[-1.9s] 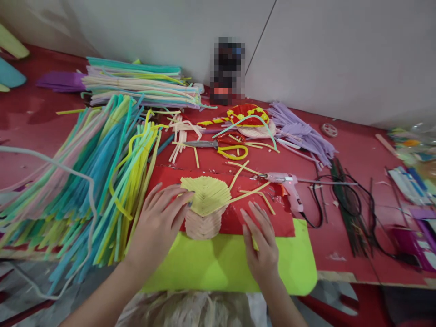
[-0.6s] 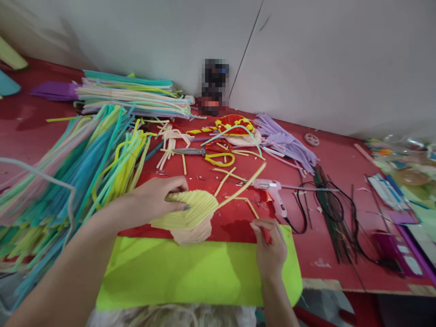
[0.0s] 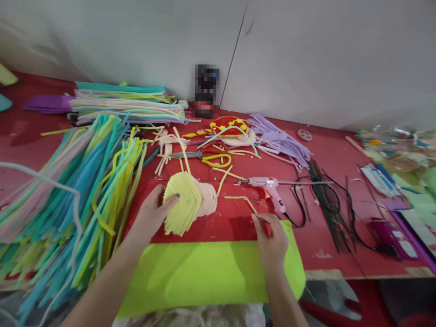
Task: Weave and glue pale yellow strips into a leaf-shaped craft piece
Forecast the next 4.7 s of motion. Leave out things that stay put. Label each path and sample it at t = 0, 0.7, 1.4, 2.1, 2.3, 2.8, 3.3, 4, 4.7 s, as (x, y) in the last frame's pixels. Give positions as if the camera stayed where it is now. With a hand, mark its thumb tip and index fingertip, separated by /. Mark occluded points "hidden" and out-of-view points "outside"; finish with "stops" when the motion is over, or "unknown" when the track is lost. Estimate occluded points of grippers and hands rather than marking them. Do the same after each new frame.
pale yellow and peach woven craft piece: (187, 201) (182, 197) (184, 190) (187, 194) stops
pink hot glue gun: (269, 187) (269, 187) (268, 186) (297, 176) (285, 168) (252, 167) (246, 170) (235, 176) (227, 176)
left hand: (180, 194)/(176, 191) (172, 198)/(166, 190) (178, 194)/(171, 188) (167, 208)/(165, 206) (187, 204)/(188, 202) (209, 208)/(203, 203) (208, 207)/(205, 202) (200, 201)/(198, 207) (192, 192)/(192, 198)
right hand: (255, 218)/(254, 217) (257, 215)/(255, 213) (271, 192)/(277, 190) (295, 187)/(296, 183) (274, 180)/(284, 174) (242, 179)/(257, 172) (238, 182)/(252, 175) (232, 187)/(243, 179) (227, 186)/(235, 178)

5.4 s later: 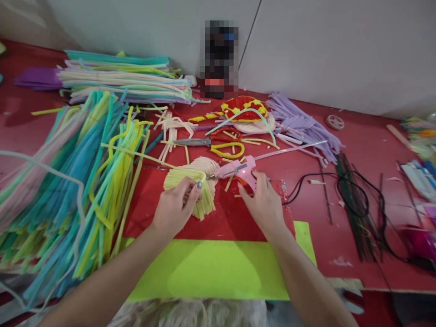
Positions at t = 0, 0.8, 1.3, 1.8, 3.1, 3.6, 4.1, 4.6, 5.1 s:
pink hot glue gun: (240, 170) (243, 173) (243, 176) (244, 178) (246, 180) (248, 180) (250, 178) (241, 169) (239, 167)
right hand: (242, 183)/(248, 174) (246, 188)/(251, 178) (248, 190)/(251, 180) (249, 193)/(253, 183) (251, 193)/(254, 185) (253, 194)/(257, 186) (253, 192)/(260, 184) (241, 183)/(249, 175) (238, 180)/(246, 173)

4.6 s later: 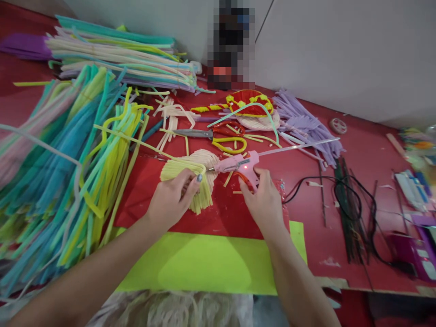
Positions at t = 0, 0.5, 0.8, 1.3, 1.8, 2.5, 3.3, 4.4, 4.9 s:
pink hot glue gun: (243, 164) (241, 163) (244, 163) (242, 164) (243, 165) (246, 173) (269, 165) stops
left hand: (198, 180)/(196, 186) (199, 181)/(196, 186) (198, 180)/(196, 186) (198, 180)/(195, 187) (198, 180)/(196, 186) (199, 180)/(196, 186) (212, 199)/(202, 194) (199, 180)/(202, 166) (199, 180)/(203, 166)
right hand: (242, 179)/(250, 172) (239, 176)/(247, 169) (241, 177)/(250, 171) (241, 178)/(249, 171) (242, 179)/(250, 171) (248, 187)/(253, 179) (267, 169)/(271, 162) (220, 197)/(213, 194) (219, 199)/(211, 197)

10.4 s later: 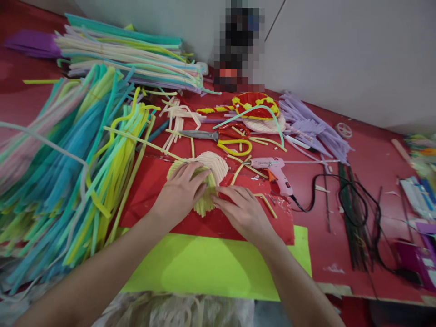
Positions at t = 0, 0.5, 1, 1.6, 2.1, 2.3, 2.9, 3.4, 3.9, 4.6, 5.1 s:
left hand: (203, 184)/(211, 173) (199, 179)/(206, 166) (188, 176)/(202, 168) (186, 180)/(196, 184) (196, 194)/(198, 202) (195, 195)/(199, 202) (196, 195)/(199, 202) (173, 172)/(181, 178) (180, 166)/(172, 160) (189, 166)/(184, 159) (179, 160)/(173, 153)
right hand: (221, 203)/(214, 199) (219, 204)/(212, 199) (219, 205)/(212, 200) (218, 200)/(214, 183) (218, 201)/(212, 187) (216, 204)/(210, 186) (218, 206)/(210, 188) (228, 197)/(217, 183) (233, 194)/(222, 186) (245, 179)/(246, 174) (208, 187)/(210, 174)

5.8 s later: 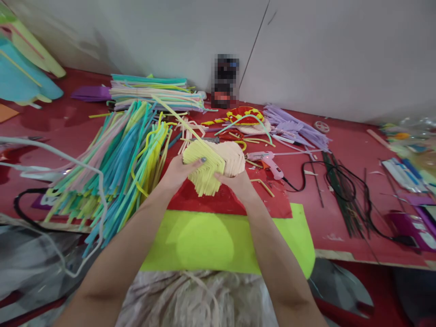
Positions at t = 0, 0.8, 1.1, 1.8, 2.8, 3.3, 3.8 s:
pale yellow and peach woven craft piece: (212, 164) (213, 167) (212, 168) (212, 182) (214, 159) (208, 160) (208, 160)
left hand: (205, 160)/(203, 154) (207, 162)/(205, 158) (206, 160)/(203, 157) (200, 155)/(208, 165) (208, 162)/(208, 155) (209, 165)/(206, 150) (208, 164)/(204, 152)
right hand: (212, 175)/(221, 150) (219, 165)/(221, 159) (222, 163)/(222, 160) (221, 177)/(220, 173) (231, 159)/(228, 159) (234, 158)/(232, 165) (240, 155)/(234, 165)

